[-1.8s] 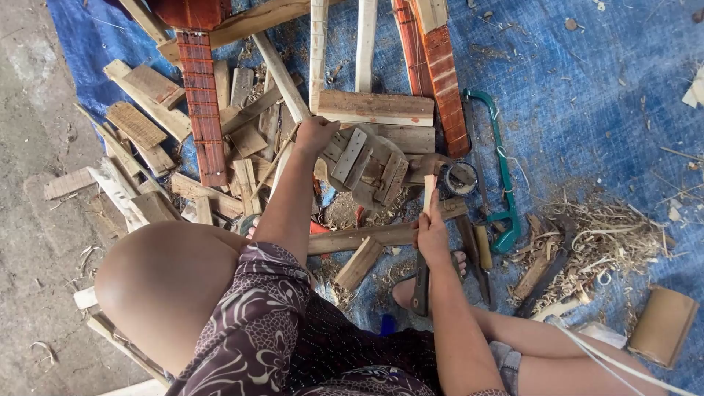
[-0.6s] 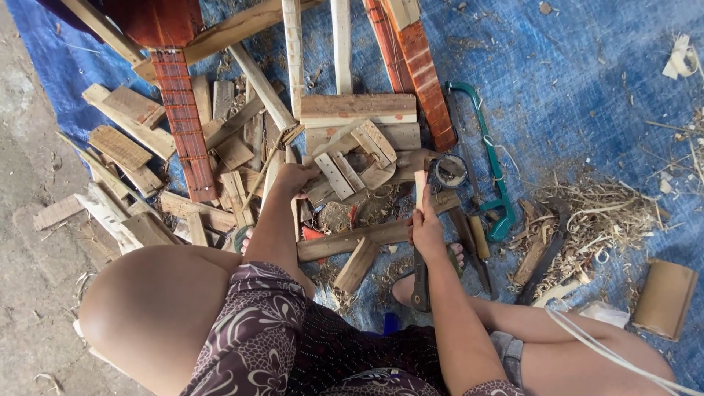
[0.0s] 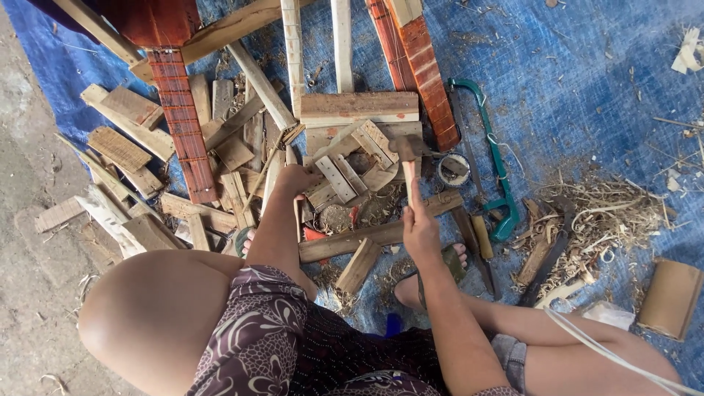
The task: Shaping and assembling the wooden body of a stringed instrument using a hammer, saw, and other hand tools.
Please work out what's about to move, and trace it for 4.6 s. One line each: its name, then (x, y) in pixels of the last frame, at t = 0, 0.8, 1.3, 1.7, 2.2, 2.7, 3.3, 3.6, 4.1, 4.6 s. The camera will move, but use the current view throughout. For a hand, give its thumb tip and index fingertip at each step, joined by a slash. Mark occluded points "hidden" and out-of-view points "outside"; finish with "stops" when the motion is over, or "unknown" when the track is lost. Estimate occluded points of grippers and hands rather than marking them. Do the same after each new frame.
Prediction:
claw hammer with black grip: (414, 198) (420, 228) (420, 233) (417, 232) (419, 233) (414, 234) (408, 237) (431, 239) (418, 217) (401, 201)
right hand: (408, 205)/(416, 178) (416, 225)/(430, 209) (414, 219)/(432, 212) (409, 218)/(428, 214) (409, 221)/(429, 217) (402, 221)/(421, 216) (401, 232)/(401, 218) (454, 211)/(420, 222) (433, 205)/(413, 224) (407, 188)/(407, 201)

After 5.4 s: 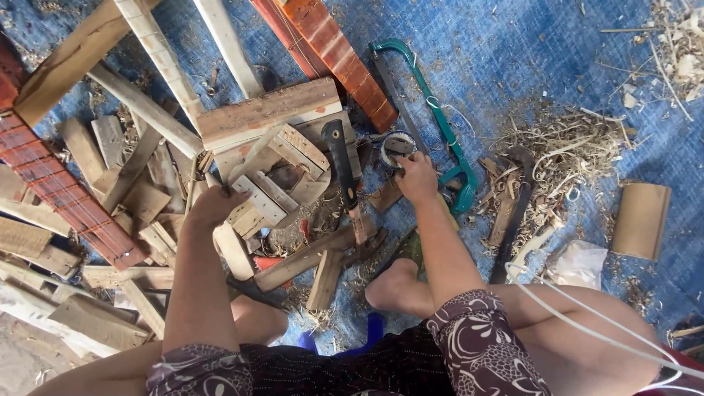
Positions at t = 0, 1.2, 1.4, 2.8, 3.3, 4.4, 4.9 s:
claw hammer with black grip: (350, 198) (350, 198) (350, 198) (350, 198) (350, 198) (391, 294) (403, 300)
unfinished wooden instrument body frame: (277, 181) (285, 182) (284, 183) (265, 190) (268, 185) stops
left hand: (248, 196)/(232, 210) (255, 197)/(244, 204) (257, 196)/(243, 203) (303, 181)/(302, 182) (310, 177)/(306, 176) stops
right hand: (400, 172)/(399, 158) (395, 155)/(396, 156) (378, 154)/(378, 154) (319, 178)/(321, 181) (325, 174)/(320, 163) (375, 297)/(371, 287) (375, 301)/(386, 261)

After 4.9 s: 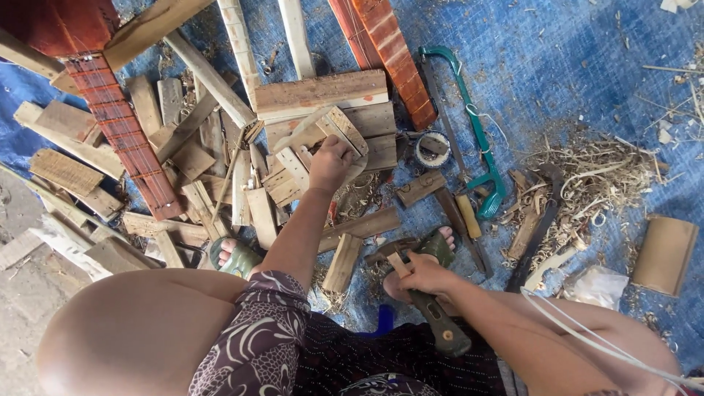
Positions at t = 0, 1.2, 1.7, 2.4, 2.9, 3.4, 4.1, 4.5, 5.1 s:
claw hammer with black grip: (420, 293) (390, 193) (389, 197) (390, 202) (404, 202) (416, 198) (397, 156) (403, 155) (402, 175)
unfinished wooden instrument body frame: (315, 154) (317, 155) (316, 154) (320, 153) (331, 150) (339, 133) (343, 131) (346, 136) (331, 137)
left hand: (351, 155)/(351, 153) (355, 157)/(351, 157) (356, 158)/(351, 156) (273, 154)/(256, 142) (298, 173)/(289, 164) (311, 172)/(305, 165) (329, 171)/(316, 170) (334, 176)/(320, 180) (329, 180)/(314, 183)
right hand: (397, 285)/(409, 251) (389, 210)/(389, 180) (387, 209)/(384, 180) (389, 210)/(386, 183) (400, 216)/(405, 187) (407, 207)/(419, 179) (395, 171)/(395, 142) (397, 172)/(407, 145) (396, 184)/(407, 157)

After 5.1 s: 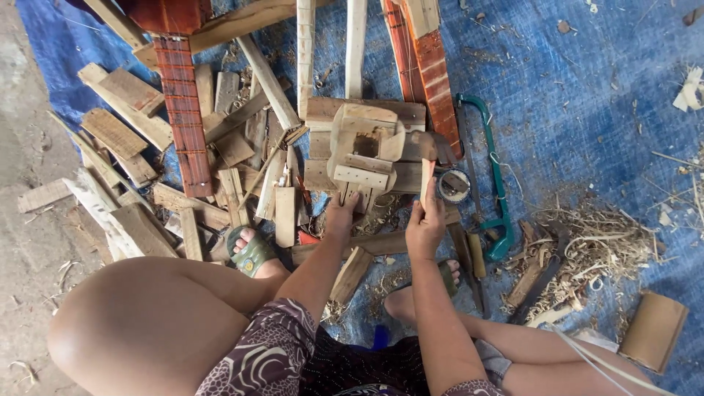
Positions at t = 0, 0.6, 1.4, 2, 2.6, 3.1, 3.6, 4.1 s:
claw hammer with black grip: (427, 192) (407, 179) (437, 176) (412, 174) (525, 197) (613, 277) (628, 303) (583, 273)
unfinished wooden instrument body frame: (365, 152) (366, 162) (361, 159) (356, 160) (355, 163) (377, 155) (402, 223) (408, 196)
left hand: (356, 189)/(339, 190) (379, 205)/(365, 216) (370, 200)/(363, 210) (370, 201)/(362, 211) (353, 192)/(341, 198) (361, 178)/(347, 159) (302, 154)/(313, 121) (316, 138)/(321, 123)
right hand: (420, 200)/(434, 177) (403, 189)/(410, 166) (420, 183)/(448, 168) (401, 184)/(418, 162) (498, 196)/(535, 186) (602, 269)/(615, 256) (639, 279)/(630, 271) (598, 243)/(590, 238)

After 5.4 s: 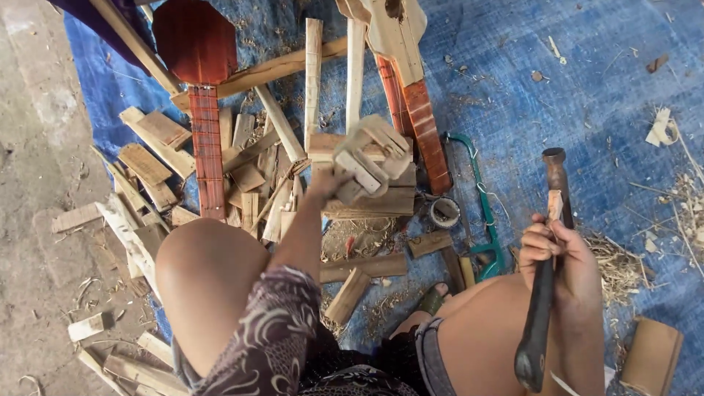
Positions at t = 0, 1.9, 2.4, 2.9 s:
claw hammer with black grip: (548, 253) (544, 272) (546, 291) (648, 275)
unfinished wooden instrument body frame: (368, 160) (358, 186) stops
right hand: (555, 224)/(543, 215) (556, 236)/(538, 224) (562, 256)/(547, 244) (664, 254)/(651, 234)

